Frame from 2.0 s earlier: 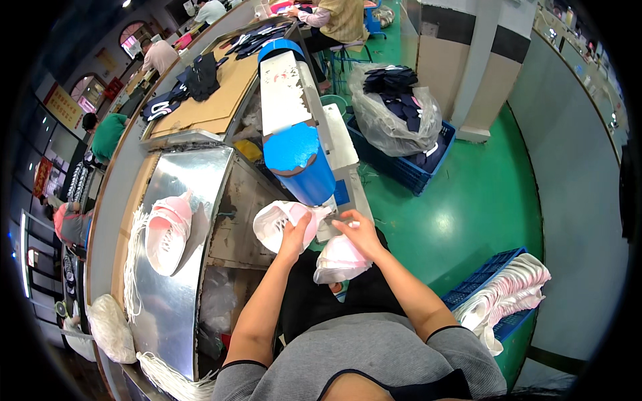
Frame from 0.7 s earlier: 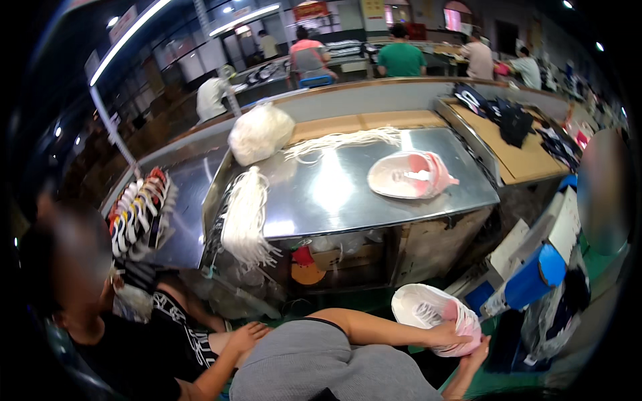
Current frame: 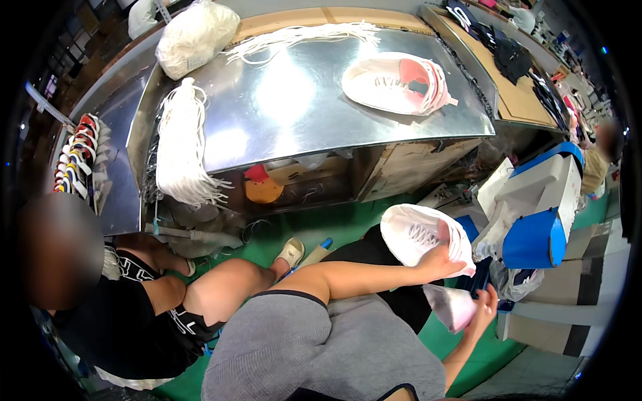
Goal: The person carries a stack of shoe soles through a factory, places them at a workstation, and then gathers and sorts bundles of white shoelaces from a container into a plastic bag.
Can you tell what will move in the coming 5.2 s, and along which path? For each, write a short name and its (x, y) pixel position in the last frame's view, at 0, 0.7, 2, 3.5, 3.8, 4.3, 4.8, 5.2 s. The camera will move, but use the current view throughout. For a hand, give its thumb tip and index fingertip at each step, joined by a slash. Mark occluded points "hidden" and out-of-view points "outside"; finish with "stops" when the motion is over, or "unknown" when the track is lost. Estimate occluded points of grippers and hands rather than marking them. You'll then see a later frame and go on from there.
short stack of pink and white shoe uppers: (426, 239) (432, 229) (441, 228) (387, 85) (383, 88) (383, 87) (486, 87) hidden
single pink and white shoe upper: (450, 306) (435, 288) hidden hidden hidden hidden hidden hidden
left hand: (463, 266)/(461, 256) (459, 264)/(460, 254) (459, 258)/(461, 241) (415, 98)/(400, 84) (410, 106)/(396, 92) (415, 103)/(399, 93) (493, 96)/(480, 89) (586, 333)/(587, 327)
right hand: (484, 292)/(487, 287) (464, 274)/(464, 272) (475, 253)/(466, 252) (439, 209)/(446, 197) (443, 211)/(447, 204) (453, 154)/(448, 161) (561, 82)/(546, 62) unknown

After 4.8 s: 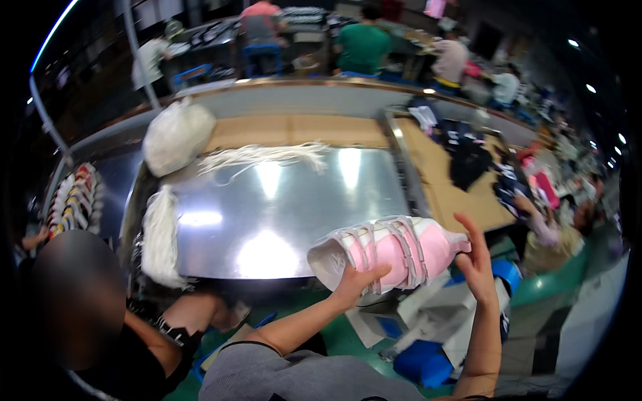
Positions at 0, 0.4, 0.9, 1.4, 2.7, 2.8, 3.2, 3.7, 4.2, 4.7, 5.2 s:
short stack of pink and white shoe uppers: (386, 254) outside hidden hidden hidden hidden (570, 353) (574, 336) (583, 304) (585, 301) (591, 278)
left hand: (385, 267)/(383, 252) outside outside unknown

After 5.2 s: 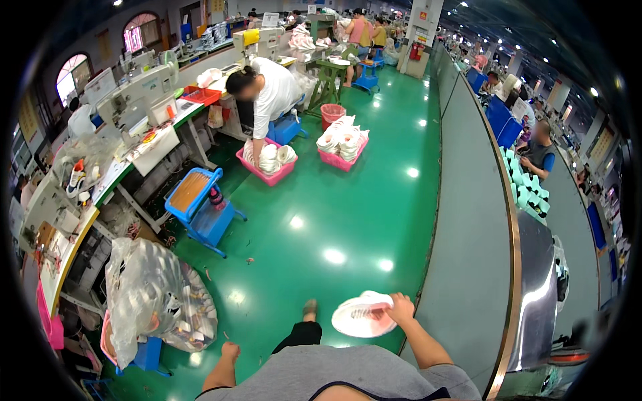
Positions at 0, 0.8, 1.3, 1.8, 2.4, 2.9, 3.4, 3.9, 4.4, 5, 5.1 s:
short stack of pink and white shoe uppers: (364, 315) (378, 177) (355, 133) (343, 134) (340, 139) (344, 138) hidden hidden hidden hidden hidden
left hand: (238, 350)/(239, 350) (307, 202)/(305, 203) (305, 203)/(304, 207) (337, 171)/(334, 177) (367, 164)/(364, 170) (394, 215)/(392, 223) (379, 267)/(378, 269) (381, 353)/(380, 352) outside outside unknown
right hand: (385, 309)/(390, 297) (387, 175)/(385, 166) (354, 130)/(350, 129) (341, 137)/(338, 136) (339, 143)/(332, 135) (337, 174)/(330, 174) (299, 219)/(295, 219) outside (229, 366)/(227, 363) unknown

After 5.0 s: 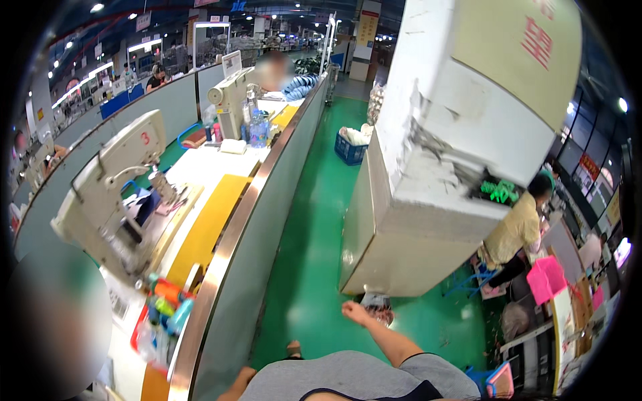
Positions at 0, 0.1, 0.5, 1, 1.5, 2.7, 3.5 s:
long stack of pink and white shoe uppers: (354, 137) (354, 137) (354, 137) (354, 137) (354, 137) (354, 137) (366, 145)
left hand: (258, 371)/(255, 372) (261, 336)/(256, 337) (306, 232)/(305, 232) (321, 173)/(321, 174) (332, 155)/(330, 157) (357, 137)/(345, 137) (362, 142)/(355, 144)
right hand: (341, 310)/(343, 306) (355, 314)/(358, 315) (340, 251)/(341, 255) (345, 184)/(346, 186) (355, 162)/(356, 165) (391, 142)/(391, 142) (373, 148)/(375, 146)

